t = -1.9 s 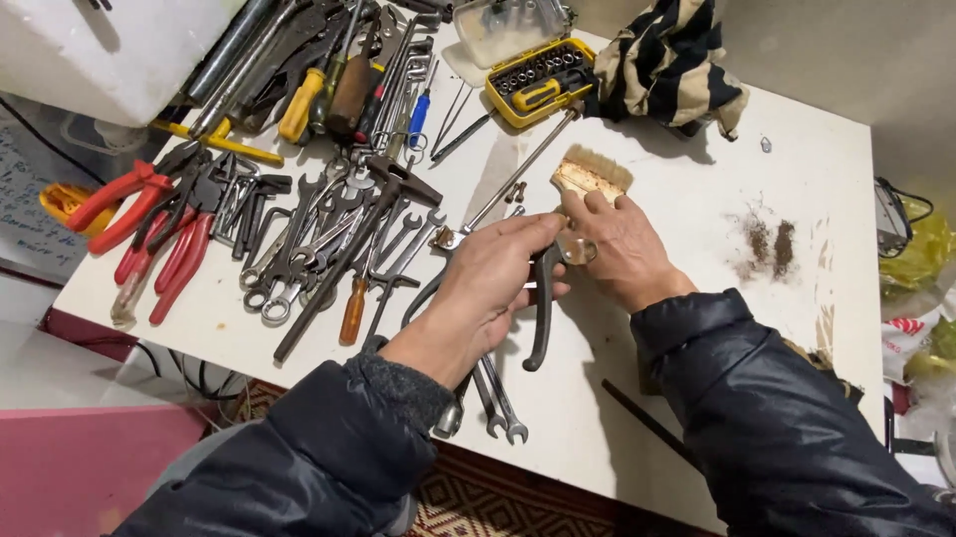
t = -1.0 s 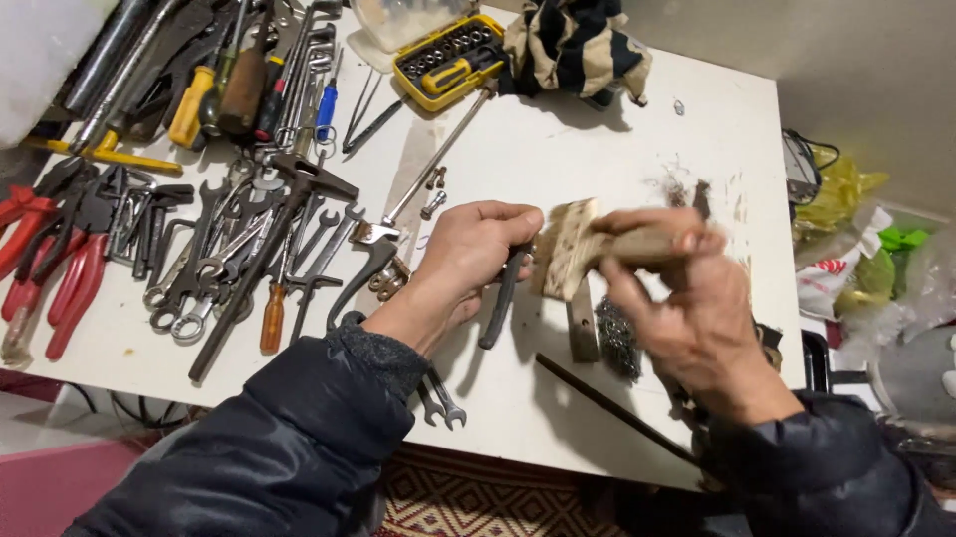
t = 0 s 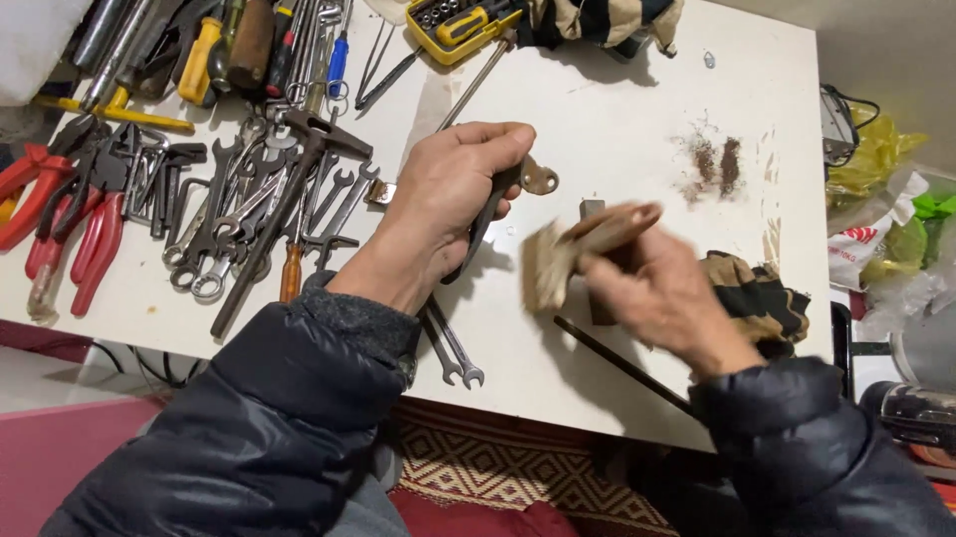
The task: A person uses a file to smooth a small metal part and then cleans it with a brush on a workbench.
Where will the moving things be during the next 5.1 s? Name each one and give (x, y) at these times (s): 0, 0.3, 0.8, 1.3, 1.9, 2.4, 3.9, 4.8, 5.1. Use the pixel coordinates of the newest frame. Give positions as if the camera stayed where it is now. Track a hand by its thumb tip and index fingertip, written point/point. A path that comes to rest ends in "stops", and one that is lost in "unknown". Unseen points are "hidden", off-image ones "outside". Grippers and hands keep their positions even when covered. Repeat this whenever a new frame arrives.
black lever with metal bracket: (494, 198) (490, 201) (489, 201) (485, 200) (468, 170) (429, 147) (433, 143) (467, 195) (500, 240)
wooden paintbrush: (578, 248) (610, 223) (599, 195) (608, 175) (673, 131) (619, 71) (596, 128) (664, 134) (666, 166)
left hand: (532, 139)/(533, 142) (529, 135)/(532, 139) (527, 134)/(533, 140) (524, 130)/(527, 140) (494, 109)/(494, 112) (450, 84)/(454, 85) (455, 70)/(463, 78) (482, 133)/(499, 134) (507, 181)/(514, 188)
right hand: (591, 260)/(574, 233) (624, 236)/(609, 216) (614, 208)/(595, 185) (620, 183)/(623, 167) (681, 130)/(708, 112) (618, 63)/(626, 56) (603, 134)/(601, 125) (668, 127)/(691, 116) (686, 162)/(699, 148)

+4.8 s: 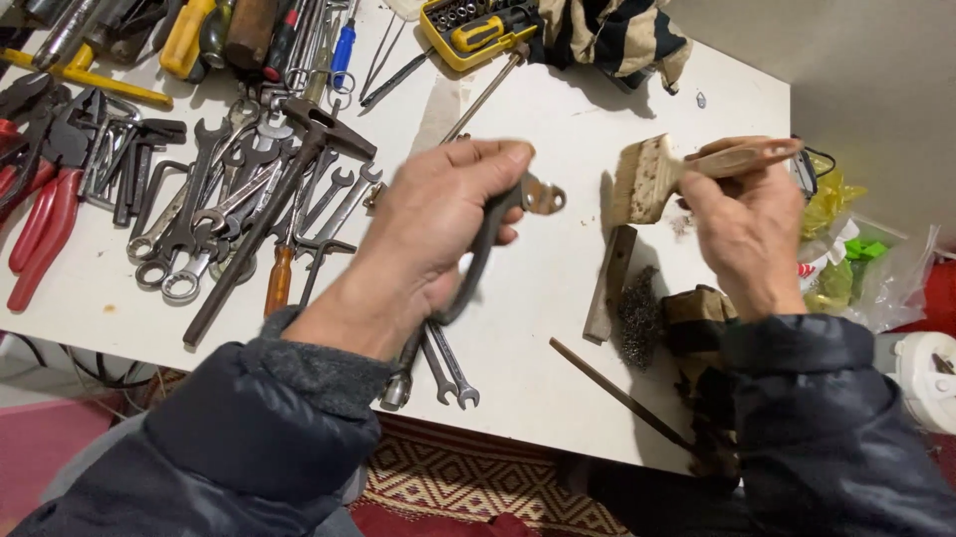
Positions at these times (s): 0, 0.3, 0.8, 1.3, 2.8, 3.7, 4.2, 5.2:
black lever with metal bracket: (496, 216) (514, 261) (531, 297) (527, 300) (510, 254) (510, 211) (517, 224) (545, 294)
wooden paintbrush: (680, 173) (685, 205) (628, 236) (607, 251) (534, 303) (481, 287) (412, 225) (412, 225)
long thin metal file: (627, 398) (627, 398) (627, 398) (627, 398) (627, 398) (627, 398) (627, 398) (612, 384)
left hand: (522, 157)/(534, 157) (529, 204)/(532, 209) (544, 254)/(541, 246) (541, 249)/(543, 245) (510, 211)/(521, 202) (513, 159)/(524, 143) (531, 190)/(551, 167) (569, 244)/(573, 234)
right hand: (684, 167)/(706, 158) (707, 205)/(718, 193) (647, 247)/(644, 232) (619, 256)/(625, 243) (512, 356)/(513, 339) (456, 363)/(457, 352) (491, 345)/(480, 332) (596, 383)/(613, 390)

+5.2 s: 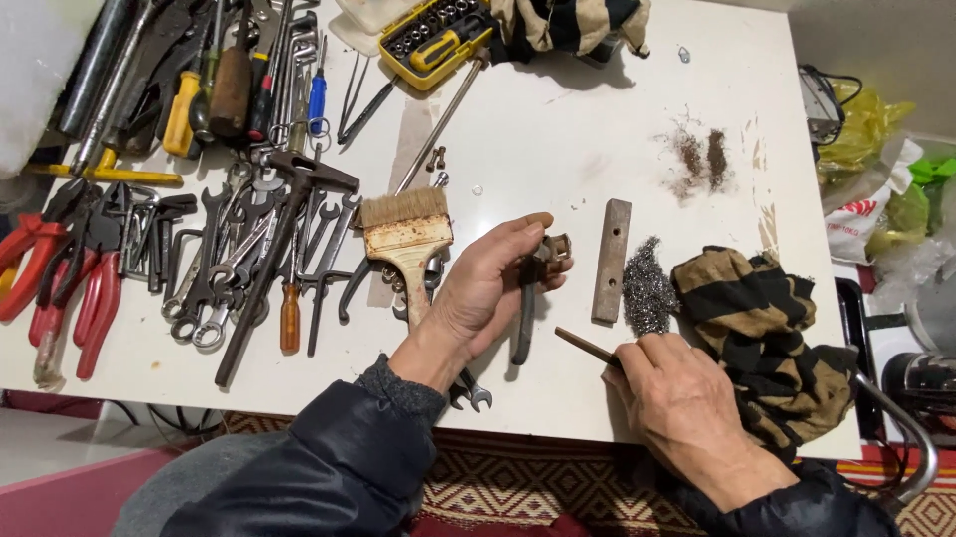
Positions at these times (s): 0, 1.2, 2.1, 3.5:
black lever with metal bracket: (530, 286) (553, 297) (550, 313) (550, 318)
long thin metal file: (624, 365) (607, 344) (609, 337) (619, 349)
left hand: (540, 233)/(549, 222) (549, 278)/(541, 261) (543, 297)/(543, 265) (544, 298)/(543, 266)
right hand: (613, 368)/(633, 372) (600, 359)/(593, 319) (605, 348)/(598, 317) (621, 364)/(603, 333)

